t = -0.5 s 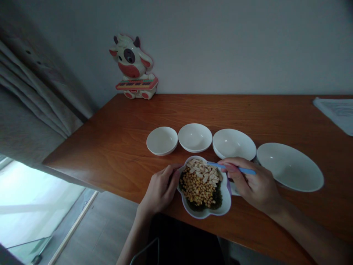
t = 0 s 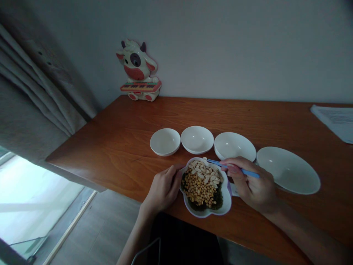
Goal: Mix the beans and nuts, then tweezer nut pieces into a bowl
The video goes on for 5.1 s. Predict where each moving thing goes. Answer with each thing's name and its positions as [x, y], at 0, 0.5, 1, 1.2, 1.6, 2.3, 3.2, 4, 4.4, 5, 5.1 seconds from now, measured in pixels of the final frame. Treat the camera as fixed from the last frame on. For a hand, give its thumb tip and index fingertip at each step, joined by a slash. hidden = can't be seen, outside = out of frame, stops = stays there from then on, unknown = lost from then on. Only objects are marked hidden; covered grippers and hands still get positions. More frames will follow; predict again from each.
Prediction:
blue tweezers: [233, 168] [229, 169] [227, 163] [227, 162] [221, 161] [215, 163] [212, 165] [211, 163] [219, 162] [220, 156] [220, 155]
pale nut piece: [205, 159] [203, 155] [204, 156] [205, 157] [205, 157] [205, 157] [205, 157] [205, 157] [203, 155] [189, 142] [189, 142]
right hand: [229, 165]/[219, 165] [226, 166]/[217, 164] [222, 163]/[214, 160] [222, 163]/[214, 158] [219, 161]/[215, 160] [212, 163]/[209, 161] [211, 166]/[205, 157] [212, 165]/[206, 157] [220, 162]/[211, 157] [219, 158]/[212, 150] [218, 156]/[211, 150]

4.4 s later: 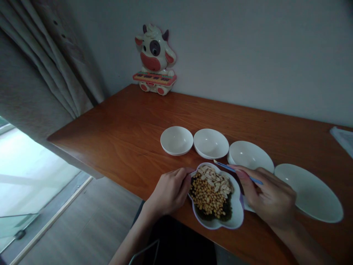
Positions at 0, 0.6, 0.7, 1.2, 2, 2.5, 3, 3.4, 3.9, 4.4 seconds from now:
blue tweezers: [238, 172] [240, 166] [239, 165] [231, 162] [244, 163] [255, 175] [253, 176] [250, 173] [246, 175] [239, 160]
flower-shaped scoop bowl of beans and nuts: [215, 196] [215, 196] [215, 196] [215, 196] [215, 196] [215, 196] [217, 192] [218, 192] [209, 189] [208, 187]
pale nut piece: [215, 161] [201, 144] stops
left hand: [191, 178]/[197, 174] [192, 178]/[197, 174] [192, 178]/[197, 174] [191, 177]/[196, 174] [191, 178]/[197, 172] [191, 177]/[197, 171] [194, 170]/[192, 168] [194, 168]/[194, 167] [181, 181]/[189, 171] [182, 177]/[190, 169]
right hand: [238, 173]/[230, 166] [238, 168]/[230, 159] [238, 166]/[229, 158] [231, 161]/[223, 158] [244, 162]/[236, 157] [257, 171]/[246, 173] [258, 169]/[240, 172] [255, 167]/[237, 170] [251, 171]/[236, 172] [245, 157]/[232, 158]

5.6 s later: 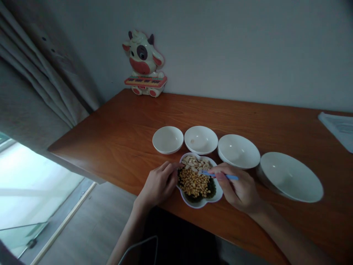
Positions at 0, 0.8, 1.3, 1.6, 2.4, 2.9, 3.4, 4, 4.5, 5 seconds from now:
blue tweezers: [219, 175] [224, 192] [225, 187] [224, 186] [222, 181] [224, 177] [223, 175] [223, 173] [222, 178] [220, 179]
right hand: [217, 173]/[210, 174] [223, 195]/[214, 188] [222, 186]/[216, 183] [222, 187]/[215, 182] [219, 179]/[212, 175] [221, 177]/[213, 173] [220, 174]/[213, 170] [221, 173]/[215, 169] [218, 177]/[213, 173] [216, 176]/[211, 172]

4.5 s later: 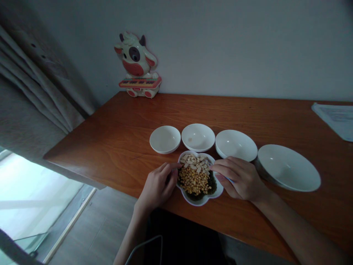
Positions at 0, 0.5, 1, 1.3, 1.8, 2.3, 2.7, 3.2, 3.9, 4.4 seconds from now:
blue tweezers: [221, 174] [218, 175] [219, 172] [218, 174] [215, 175] [215, 173] [214, 172] [223, 162] [225, 169] [222, 181]
pale nut piece: hidden hidden hidden hidden hidden hidden [202, 163] [205, 148] [194, 136] [194, 136]
right hand: [217, 173]/[211, 169] [215, 173]/[209, 168] [216, 171]/[210, 167] [215, 173]/[209, 169] [213, 174]/[207, 169] [213, 174]/[206, 169] [214, 170]/[204, 167] [221, 160]/[213, 154] [221, 169]/[215, 167] [220, 182]/[213, 180]

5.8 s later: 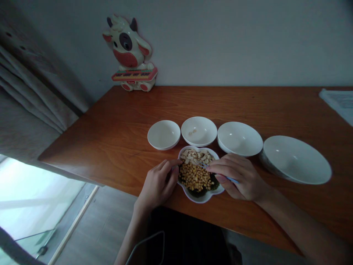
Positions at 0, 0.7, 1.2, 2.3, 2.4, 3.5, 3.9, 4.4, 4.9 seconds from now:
blue tweezers: [219, 173] [223, 170] [226, 171] [230, 167] [232, 165] [229, 163] [228, 163] [229, 166] [226, 168]
pale nut piece: hidden hidden [208, 162] [210, 157] [211, 153] [193, 132] stops
right hand: [216, 174]/[208, 171] [219, 169]/[212, 168] [224, 169]/[217, 170] [226, 166]/[217, 161] [228, 164]/[219, 159] [224, 161]/[218, 160] [225, 161]/[220, 163] [225, 164]/[219, 165] [223, 168]/[215, 167]

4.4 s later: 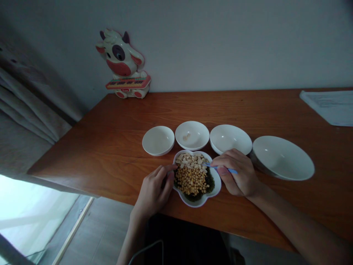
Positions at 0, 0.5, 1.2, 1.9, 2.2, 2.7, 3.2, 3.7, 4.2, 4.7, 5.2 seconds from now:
blue tweezers: [221, 168] [218, 170] [217, 170] [216, 170] [219, 170] [215, 170] [215, 172] [216, 172] [213, 171] [212, 168] [212, 166]
right hand: [218, 167]/[212, 168] [215, 171]/[208, 169] [213, 170]/[206, 168] [211, 170]/[206, 168] [216, 171]/[211, 172] [213, 171]/[207, 169] [212, 172]/[205, 171] [213, 172]/[205, 170] [211, 173]/[203, 169] [211, 168]/[203, 166] [209, 166]/[203, 164]

